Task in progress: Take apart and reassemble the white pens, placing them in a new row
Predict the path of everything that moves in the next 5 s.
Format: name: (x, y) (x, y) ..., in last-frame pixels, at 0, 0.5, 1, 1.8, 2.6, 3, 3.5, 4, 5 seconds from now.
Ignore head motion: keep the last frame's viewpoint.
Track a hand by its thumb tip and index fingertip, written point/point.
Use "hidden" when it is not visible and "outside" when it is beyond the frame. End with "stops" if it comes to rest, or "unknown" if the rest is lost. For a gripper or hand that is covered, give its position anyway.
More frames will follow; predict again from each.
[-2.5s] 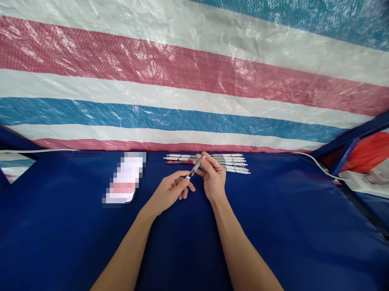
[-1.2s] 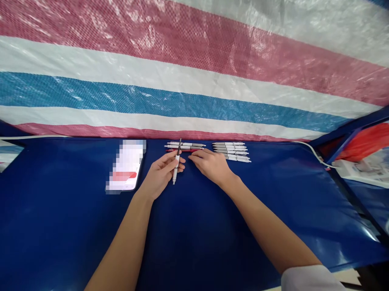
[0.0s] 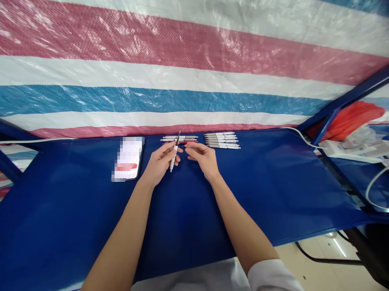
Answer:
thin black ink refill: (178, 139) (186, 151) (187, 153) (196, 149) (194, 149) (194, 151) (192, 152) stops
left hand: (178, 151)/(180, 143) (185, 159)/(185, 151) (186, 161)/(186, 157) (177, 147)/(176, 145) (177, 148)/(176, 144) (178, 150)/(175, 145) (184, 155)/(181, 152) (185, 156)/(182, 157) (177, 149)/(173, 146)
right hand: (187, 149)/(186, 144) (192, 146)/(189, 145) (188, 150)/(189, 146) (204, 139)/(204, 134) (198, 141)/(195, 136) (199, 141)/(197, 136) (196, 141)/(197, 137) (195, 142)/(195, 138) (194, 144)/(192, 139)

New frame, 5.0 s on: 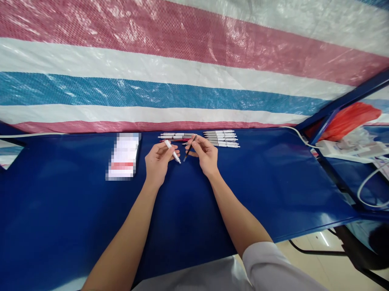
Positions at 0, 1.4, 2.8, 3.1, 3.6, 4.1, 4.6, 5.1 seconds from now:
white pen barrel with clicker: (173, 151) (171, 153) (172, 152) (175, 150) (179, 154) (181, 154) stops
thin black ink refill: (190, 149) (194, 149) (193, 149) (191, 150) (196, 135) (191, 143) (187, 147) (187, 147)
left hand: (175, 148)/(171, 144) (174, 148)/(172, 142) (177, 151)/(174, 143) (180, 155)/(178, 147) (181, 158)/(184, 151) (181, 157)/(187, 152) stops
right hand: (193, 142)/(192, 137) (200, 139)/(199, 134) (199, 140)/(198, 136) (199, 142)/(198, 137) (205, 127)/(206, 121) (197, 135)/(198, 132) (189, 142)/(192, 140) (189, 142)/(191, 141)

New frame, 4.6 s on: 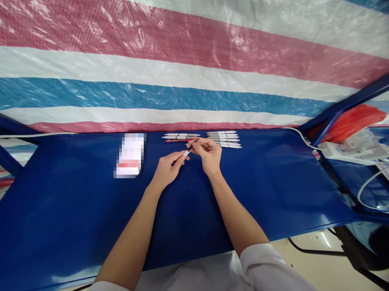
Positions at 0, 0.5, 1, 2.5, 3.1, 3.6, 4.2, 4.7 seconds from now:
white pen barrel with clicker: (184, 155) (185, 156) (179, 153) (172, 155) (173, 156) (174, 157) (173, 155) (178, 160)
grey pen grip section with tip: hidden hidden hidden hidden (192, 148) (194, 146) (198, 148) (207, 139)
thin black ink refill: (191, 148) (191, 148) (184, 146) (172, 137) (174, 137) (177, 137) (179, 145) (189, 150)
left hand: (186, 157)/(191, 153) (185, 157)/(190, 154) (181, 155)/(184, 151) (175, 149)/(176, 144) (175, 150)/(178, 146) (177, 152)/(179, 147) (176, 157)/(177, 153) (180, 161)/(183, 159)
right hand: (193, 143)/(195, 142) (193, 144)/(194, 142) (186, 143)/(187, 138) (195, 146)/(186, 147) (197, 149)/(189, 148) (192, 149)/(192, 138) (197, 145)/(199, 140) (209, 136)/(213, 132)

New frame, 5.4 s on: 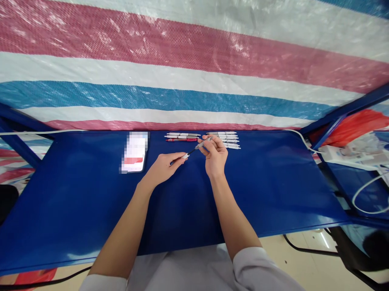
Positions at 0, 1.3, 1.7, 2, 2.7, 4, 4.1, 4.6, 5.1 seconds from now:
right hand: (205, 141)/(209, 136) (200, 139)/(200, 137) (197, 141)/(203, 144) (200, 140)/(201, 140) (198, 140)/(204, 143) (200, 140)/(201, 138) (200, 141)/(199, 139) (199, 141)/(206, 144) (201, 143)/(200, 140)

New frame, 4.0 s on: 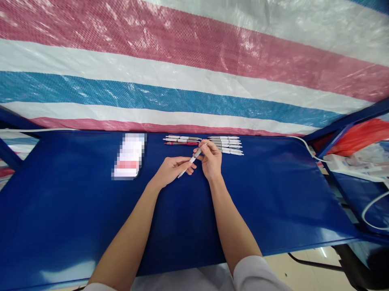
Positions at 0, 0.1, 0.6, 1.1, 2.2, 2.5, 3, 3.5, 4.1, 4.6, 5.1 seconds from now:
white pen barrel with clicker: (186, 167) (186, 168) (187, 169) (185, 169) (186, 171) (191, 162) (186, 169) (191, 161) (191, 172) (189, 167) (190, 172)
left hand: (194, 163)/(196, 162) (193, 164)/(196, 164) (195, 164)/(197, 165) (192, 164)/(196, 166) (193, 165)/(196, 167) (194, 163)/(195, 158) (194, 163)/(197, 163) (195, 164)/(195, 158) (196, 168)/(198, 168) (195, 165)/(195, 160) (196, 166)/(198, 170)
right hand: (202, 145)/(203, 143) (202, 146)/(201, 144) (201, 145)/(208, 149) (203, 149)/(202, 145) (201, 149)/(202, 147) (201, 145)/(208, 149) (203, 147)/(204, 146) (202, 145)/(207, 147) (202, 150)/(202, 147) (202, 146)/(205, 145) (206, 148)/(207, 149)

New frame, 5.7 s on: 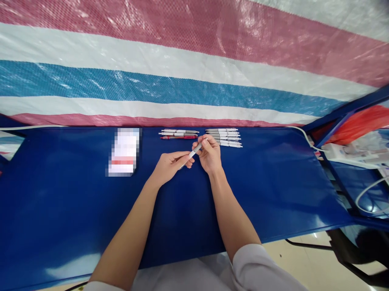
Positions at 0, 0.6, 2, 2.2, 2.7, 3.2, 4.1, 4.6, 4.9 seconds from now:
white pen barrel with clicker: (187, 159) (184, 163) (181, 160) (185, 160) (202, 148) (216, 148) (210, 149) stops
grey pen grip section with tip: (199, 146) (197, 149) (152, 154) (154, 159) (178, 155) (195, 156) (190, 152) stops
left hand: (192, 157)/(194, 154) (191, 159)/(193, 158) (175, 159)/(172, 160) (162, 158)/(163, 157) (180, 157)/(184, 152) (183, 158)/(184, 150) (188, 165)/(186, 148) stops
right hand: (202, 139)/(203, 138) (199, 141)/(200, 140) (189, 166)/(191, 158) (193, 164)/(195, 157) (217, 144)/(214, 134) (231, 140)/(225, 141) (226, 144)/(220, 151) stops

